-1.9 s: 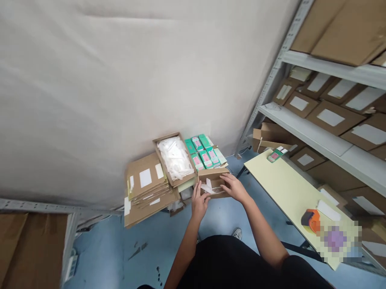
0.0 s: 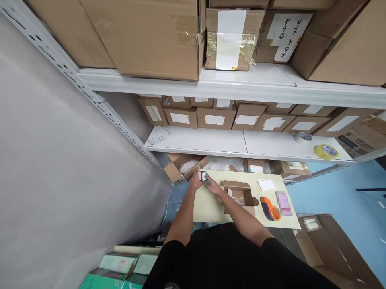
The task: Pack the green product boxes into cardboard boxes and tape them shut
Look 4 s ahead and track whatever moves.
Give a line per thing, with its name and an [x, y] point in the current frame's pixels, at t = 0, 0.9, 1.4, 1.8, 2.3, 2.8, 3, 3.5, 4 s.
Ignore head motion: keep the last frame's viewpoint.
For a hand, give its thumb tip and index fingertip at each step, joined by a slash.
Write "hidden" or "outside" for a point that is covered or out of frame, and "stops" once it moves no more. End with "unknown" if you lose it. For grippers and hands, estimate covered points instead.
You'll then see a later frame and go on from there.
small cardboard shipping box: [239, 197] [239, 197] [239, 196] [238, 195] [247, 202] [251, 245] [242, 284] outside outside
green product box: [204, 177] [240, 185] [242, 195] [241, 196] [256, 210] [272, 268] outside outside hidden
left hand: [204, 182]/[200, 169] [230, 189]/[223, 175] [229, 196]/[226, 184] [229, 208]/[229, 204] [234, 213]/[238, 212] [247, 267]/[249, 262] outside outside outside
right hand: [205, 185]/[203, 176] [248, 185]/[246, 182] [250, 193]/[252, 188] [249, 196]/[248, 188] [257, 198]/[254, 188] [254, 236]/[246, 226] [241, 266]/[231, 257] outside outside

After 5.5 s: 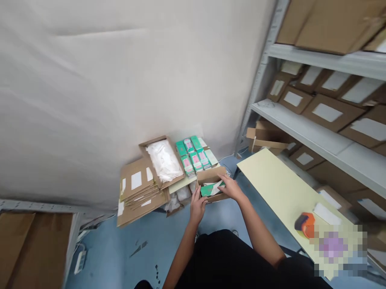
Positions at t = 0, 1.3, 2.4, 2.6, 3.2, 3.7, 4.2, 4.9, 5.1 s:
small cardboard shipping box: [213, 185] [284, 177] [284, 179] [285, 179] [282, 178] [282, 183] [283, 185] [287, 181] [289, 179]
green product box: [210, 189] [284, 174] [284, 176] [285, 177] hidden hidden hidden hidden hidden
white packing filler: [216, 188] [290, 178] [289, 179] [288, 180] hidden hidden hidden hidden hidden
orange and blue tape dispenser: [305, 225] [305, 225] [305, 225] [305, 225] [301, 216] [294, 216] [309, 210] [290, 194] [287, 194]
left hand: [205, 200]/[208, 199] [270, 172]/[271, 164] [273, 172]/[279, 170] [275, 172]/[286, 163] [276, 175]/[281, 171] [276, 179]/[282, 177] [275, 180]/[282, 178] [291, 171]/[292, 173] [305, 176]/[295, 178]
right hand: [220, 187]/[216, 175] [300, 185]/[307, 181] [291, 189]/[294, 191] [292, 192]/[298, 195] [303, 204]/[311, 203] [298, 212]/[301, 214] [315, 203]/[316, 203] [300, 187]/[298, 189] [297, 188]/[296, 189]

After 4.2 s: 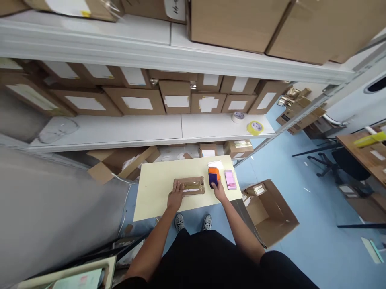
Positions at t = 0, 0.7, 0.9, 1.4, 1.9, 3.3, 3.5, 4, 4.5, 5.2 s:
small cardboard shipping box: [189, 186] [187, 190] [186, 191] [186, 191] [186, 191] [186, 191] [188, 189] [189, 188] [177, 187] [171, 194]
orange and blue tape dispenser: [213, 177] [198, 185] [197, 187] [196, 188] [201, 185] [196, 187] [195, 186] [215, 184] [200, 184] [179, 185]
left hand: [182, 195]/[183, 185] [181, 182]/[183, 179] [189, 180]/[188, 185] [190, 182]/[189, 184] [176, 177]/[179, 178] [173, 188]/[174, 190] [177, 185]/[179, 187] [177, 185]/[177, 184] [164, 187]/[166, 187] [166, 183]/[169, 183]
right hand: [211, 183]/[212, 179] [196, 190]/[198, 188] [196, 193]/[197, 190] [195, 195]/[196, 192] [201, 190]/[204, 189] [193, 189]/[198, 186] [191, 189]/[198, 186] [211, 186]/[219, 184] [195, 186]/[204, 186] [173, 189]/[183, 183]

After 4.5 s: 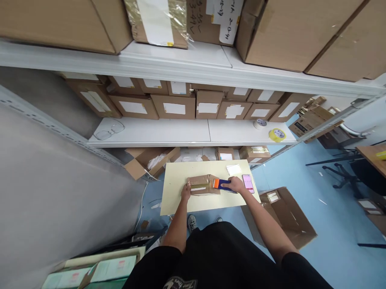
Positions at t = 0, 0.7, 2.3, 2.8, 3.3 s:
small cardboard shipping box: [203, 185] [201, 190] [205, 189] [218, 190] [202, 185]
orange and blue tape dispenser: [221, 185] [203, 184] [205, 187] [247, 198] [216, 186]
left hand: [189, 184]/[190, 185] [193, 181]/[195, 181] [197, 183]/[196, 182] [208, 184]/[206, 182] [193, 182]/[190, 181]
right hand: [221, 185]/[228, 186] [202, 186]/[209, 181] [204, 188]/[210, 185] [246, 197]/[252, 199] [216, 187]/[223, 187]

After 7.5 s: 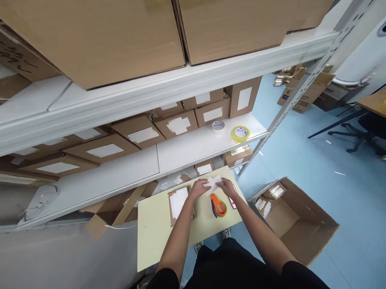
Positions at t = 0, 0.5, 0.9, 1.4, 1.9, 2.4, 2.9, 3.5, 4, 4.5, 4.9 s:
strip of white labels: [212, 184] [220, 179] [212, 186] stops
white shipping label: hidden [205, 189] [200, 197] [177, 210] [182, 206] [190, 211] [193, 217] [174, 221] [110, 238] outside [113, 237]
left hand: [211, 188]/[209, 187] [209, 183]/[207, 182] [201, 182]/[203, 179] [182, 218]/[182, 212] [185, 212]/[185, 206] [192, 209]/[186, 202] [189, 213]/[195, 215] [169, 224]/[176, 226] [96, 252]/[111, 246] outside [119, 249]/[122, 247]
right hand: [217, 183]/[218, 184] [233, 184]/[235, 186] [220, 192]/[221, 191] [195, 212]/[194, 206] [199, 212]/[198, 214] [196, 211]/[196, 213] [197, 215]/[199, 217] [177, 225]/[184, 223] [146, 221]/[152, 215] [99, 231]/[107, 228] [119, 242]/[125, 243]

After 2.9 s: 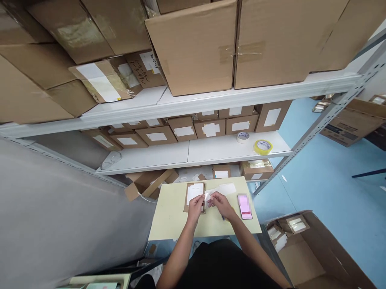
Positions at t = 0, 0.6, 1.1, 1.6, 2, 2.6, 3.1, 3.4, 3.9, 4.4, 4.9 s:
small cardboard shipping box: [194, 196] [194, 196] [194, 196] [194, 196] [194, 196] [194, 196] [194, 196] [194, 196] [195, 198] [183, 197] [177, 192]
white shipping label: [207, 199] [191, 197] [144, 195] [108, 217] [145, 196] [188, 198] [192, 199] [193, 200] [194, 199] [175, 195] hidden
left hand: [204, 194]/[207, 200] [188, 198]/[191, 204] [135, 200]/[143, 202] [103, 221]/[110, 220] [147, 206]/[149, 206] [182, 204]/[179, 206] [185, 207]/[183, 208] [186, 208]/[184, 209] [187, 204]/[191, 199] [177, 202]/[178, 199] [172, 200]/[176, 193]
right hand: [211, 196]/[211, 201] [193, 200]/[198, 202] [170, 193]/[174, 191] [137, 189]/[142, 190] [149, 201]/[152, 204] [188, 204]/[191, 206] [195, 207]/[197, 204] [196, 209]/[196, 206] [193, 220]/[194, 210] [193, 207]/[197, 205] [177, 204]/[179, 202]

